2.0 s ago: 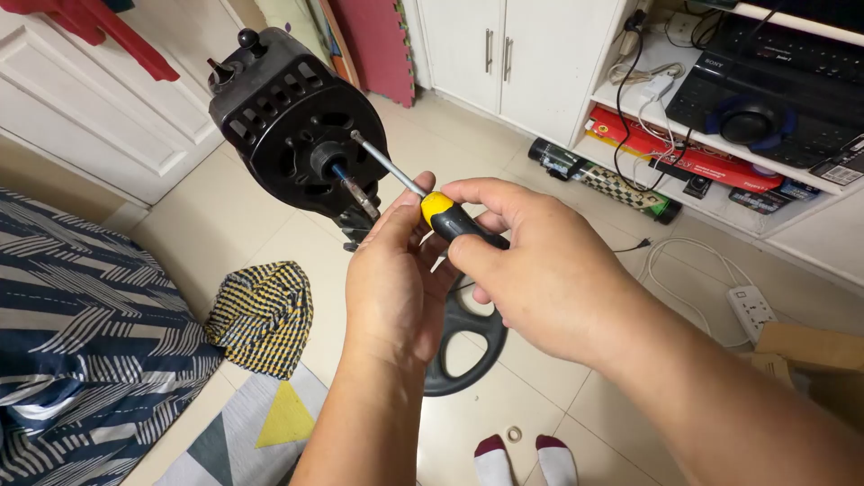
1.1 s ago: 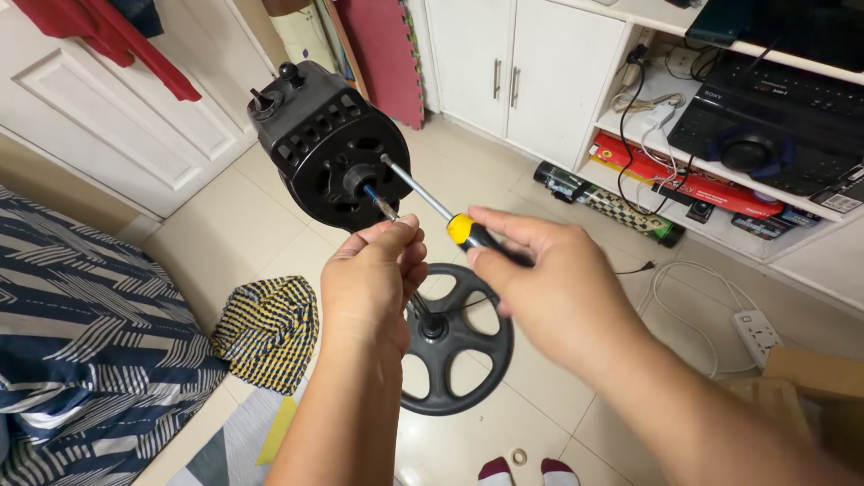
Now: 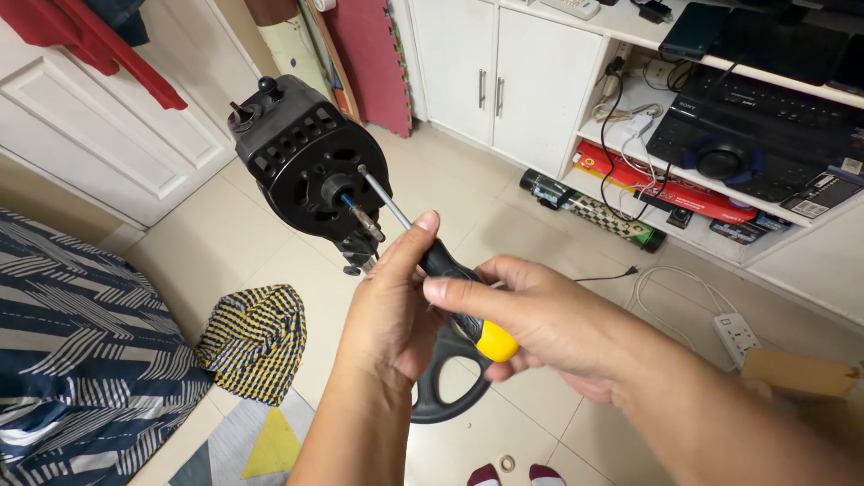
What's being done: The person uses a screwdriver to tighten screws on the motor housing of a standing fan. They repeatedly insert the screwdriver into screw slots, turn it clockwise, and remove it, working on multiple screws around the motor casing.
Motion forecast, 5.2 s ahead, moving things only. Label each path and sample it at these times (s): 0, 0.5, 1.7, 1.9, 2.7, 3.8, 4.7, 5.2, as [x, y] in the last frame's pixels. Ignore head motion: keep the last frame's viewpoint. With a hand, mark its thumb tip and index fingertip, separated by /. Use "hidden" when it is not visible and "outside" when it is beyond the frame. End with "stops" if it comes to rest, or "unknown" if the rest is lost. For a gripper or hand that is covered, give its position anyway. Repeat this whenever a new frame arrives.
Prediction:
black and yellow screwdriver: [435, 258] [437, 253] [437, 249] [432, 258] [429, 261] [431, 265] [445, 274] [448, 192]
left hand: [425, 217]/[439, 231] [427, 219]/[432, 230] [392, 221]/[403, 228] [395, 220]/[404, 237] [411, 215]/[407, 222] [393, 215]/[398, 219] [387, 223]/[395, 210] [353, 239]/[369, 210]
right hand: [449, 284]/[459, 308] [463, 256]/[445, 290] [445, 276]/[438, 270] [441, 287]/[445, 279] [461, 259]/[436, 291] [460, 237]/[431, 281] [457, 269]/[450, 289] [410, 212]/[417, 225]

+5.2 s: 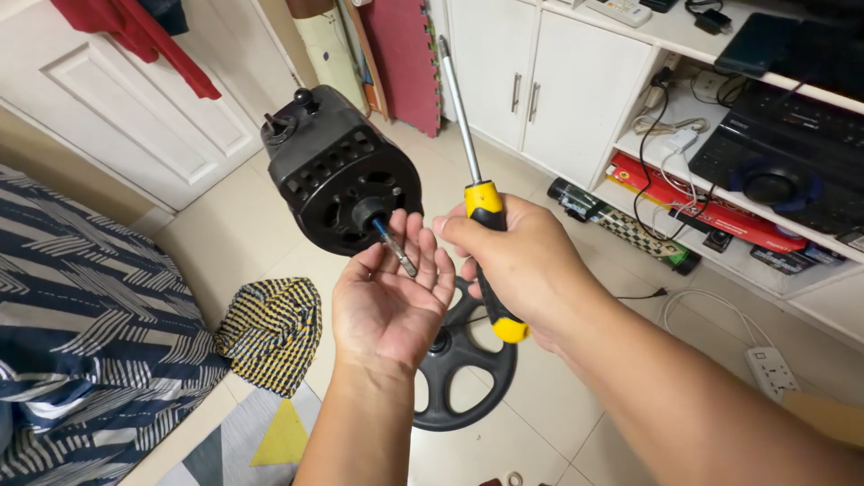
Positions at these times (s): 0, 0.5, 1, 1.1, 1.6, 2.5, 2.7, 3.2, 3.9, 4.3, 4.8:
black and yellow screwdriver: [485, 205] [454, 182] [446, 170] [441, 172] [490, 213] [473, 288] [472, 288] [475, 290] [492, 282] [484, 284] [480, 279]
left hand: [380, 245]/[398, 215] [407, 235]/[418, 242] [413, 235]/[420, 241] [411, 234]/[419, 241] [396, 254]/[412, 239] [412, 235]/[422, 235] [412, 235]/[422, 234] [415, 233]/[429, 237] [386, 196]/[397, 200] [385, 189]/[399, 195] [385, 193]/[404, 196]
right hand: [443, 224]/[449, 237] [413, 188]/[430, 212] [415, 197]/[433, 194] [417, 197]/[436, 191] [490, 223]/[495, 213] [476, 311]/[471, 278] [472, 311]/[466, 279] [479, 312]/[472, 280] [501, 305]/[488, 271] [491, 309]/[478, 273] [483, 308]/[477, 272]

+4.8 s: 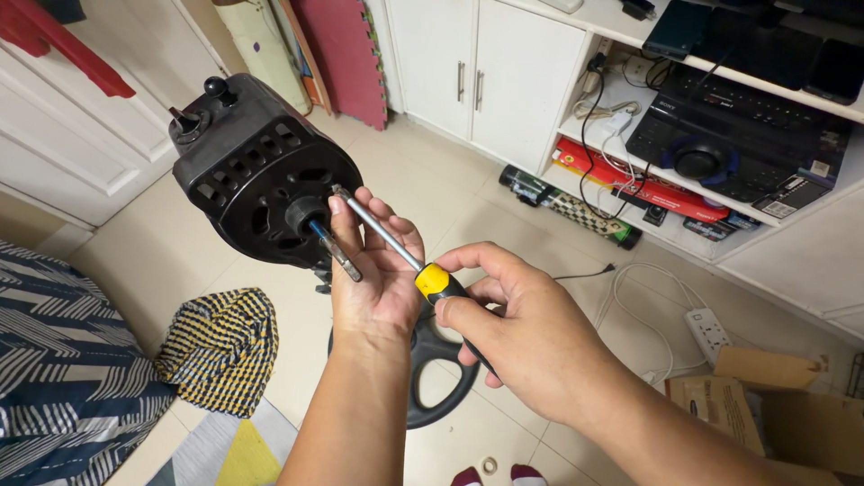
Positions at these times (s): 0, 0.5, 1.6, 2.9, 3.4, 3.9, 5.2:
black and yellow screwdriver: [436, 283] [441, 276] [415, 282] [452, 281] [446, 263] [449, 263] [460, 266]
left hand: [332, 200]/[353, 202] [330, 203]/[347, 206] [341, 216]/[360, 201] [326, 201]/[340, 202] [328, 195]/[356, 205] [328, 196]/[343, 196] [337, 194]/[352, 193]
right hand: [440, 313]/[433, 277] [444, 310]/[445, 254] [448, 285]/[425, 321] [455, 308]/[443, 281] [455, 287]/[440, 265] [454, 283]/[443, 263] [471, 286]/[459, 267]

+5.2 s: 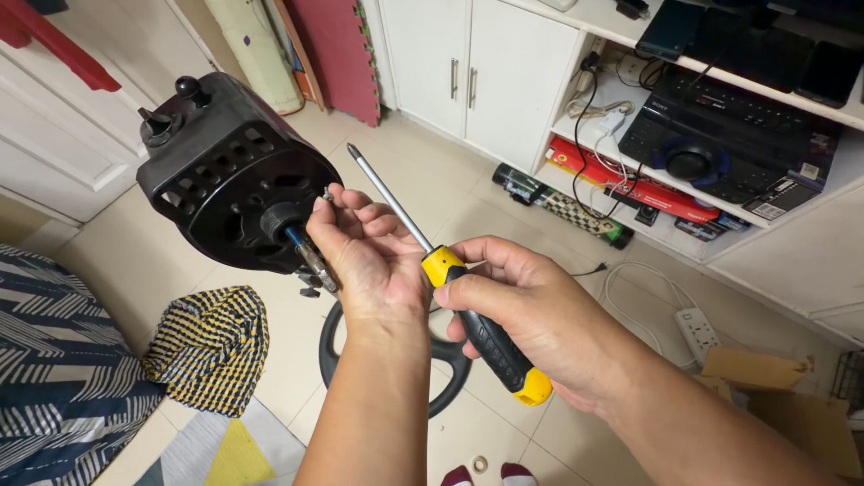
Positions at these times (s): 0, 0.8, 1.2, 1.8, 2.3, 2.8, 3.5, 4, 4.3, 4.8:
black and yellow screwdriver: [445, 270] [368, 335] outside outside outside [261, 473] [432, 276] [406, 269] [401, 270] [397, 274]
small metal screw: [327, 194] hidden hidden outside hidden hidden hidden hidden hidden hidden
left hand: [320, 195]/[335, 193] [316, 292]/[352, 286] outside outside outside outside [413, 252]/[377, 226] [390, 247]/[368, 223] [385, 245]/[365, 219] [383, 248]/[354, 222]
right hand: [457, 291]/[446, 270] [396, 355]/[358, 332] outside outside outside outside/[238, 454] [441, 287]/[420, 262] [416, 282]/[398, 257] [409, 283]/[390, 256] [407, 286]/[390, 261]

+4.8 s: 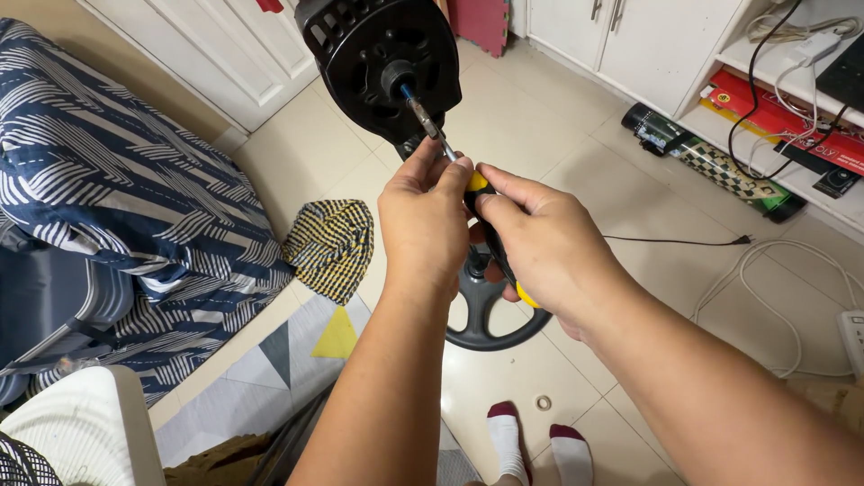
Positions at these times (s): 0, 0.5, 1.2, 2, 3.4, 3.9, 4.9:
black and yellow screwdriver: [475, 186] [474, 181] [494, 183] [476, 187] [466, 187] [468, 187] [473, 186]
left hand: [464, 158]/[443, 133] [432, 115]/[447, 139] [447, 123]/[456, 145] [463, 138]/[463, 165] [444, 148]/[457, 144] [442, 143]/[452, 146] [438, 142]/[446, 147]
right hand: [480, 195]/[471, 174] [491, 197]/[466, 191] [484, 206]/[512, 154] [468, 208]/[500, 177] [504, 208]/[484, 224] [502, 215]/[480, 226] [521, 198]/[484, 225]

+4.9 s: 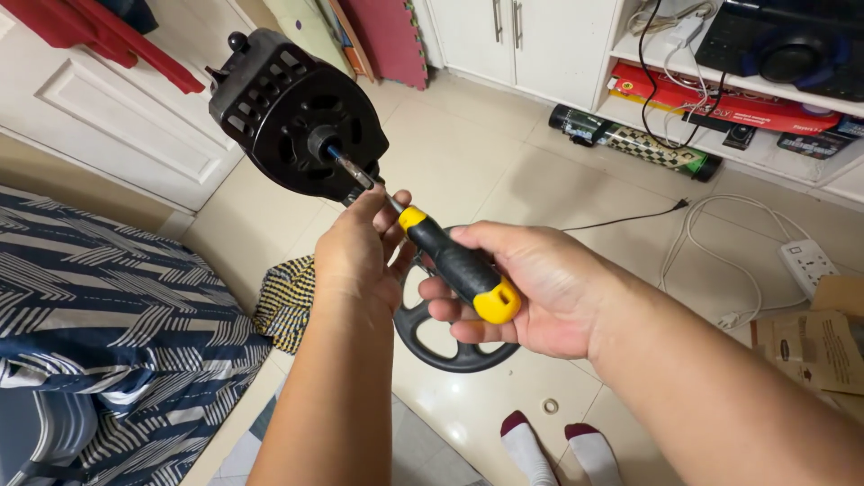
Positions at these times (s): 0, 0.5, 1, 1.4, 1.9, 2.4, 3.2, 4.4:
black and yellow screwdriver: [417, 224] [413, 226] [422, 225] [436, 229] [430, 235] [434, 245] [439, 272] outside
small metal screw: hidden hidden hidden hidden hidden hidden [356, 181] outside
left hand: [378, 190]/[387, 191] [382, 188]/[392, 188] [383, 197]/[387, 184] [353, 169]/[371, 170] [350, 173]/[362, 165] [349, 176]/[372, 170] [357, 186]/[370, 182] outside
right hand: [462, 227]/[436, 257] [453, 234]/[434, 256] [451, 217]/[432, 242] [429, 257]/[444, 234] [408, 249]/[422, 243] [409, 214]/[407, 244] [406, 247]/[420, 260] outside

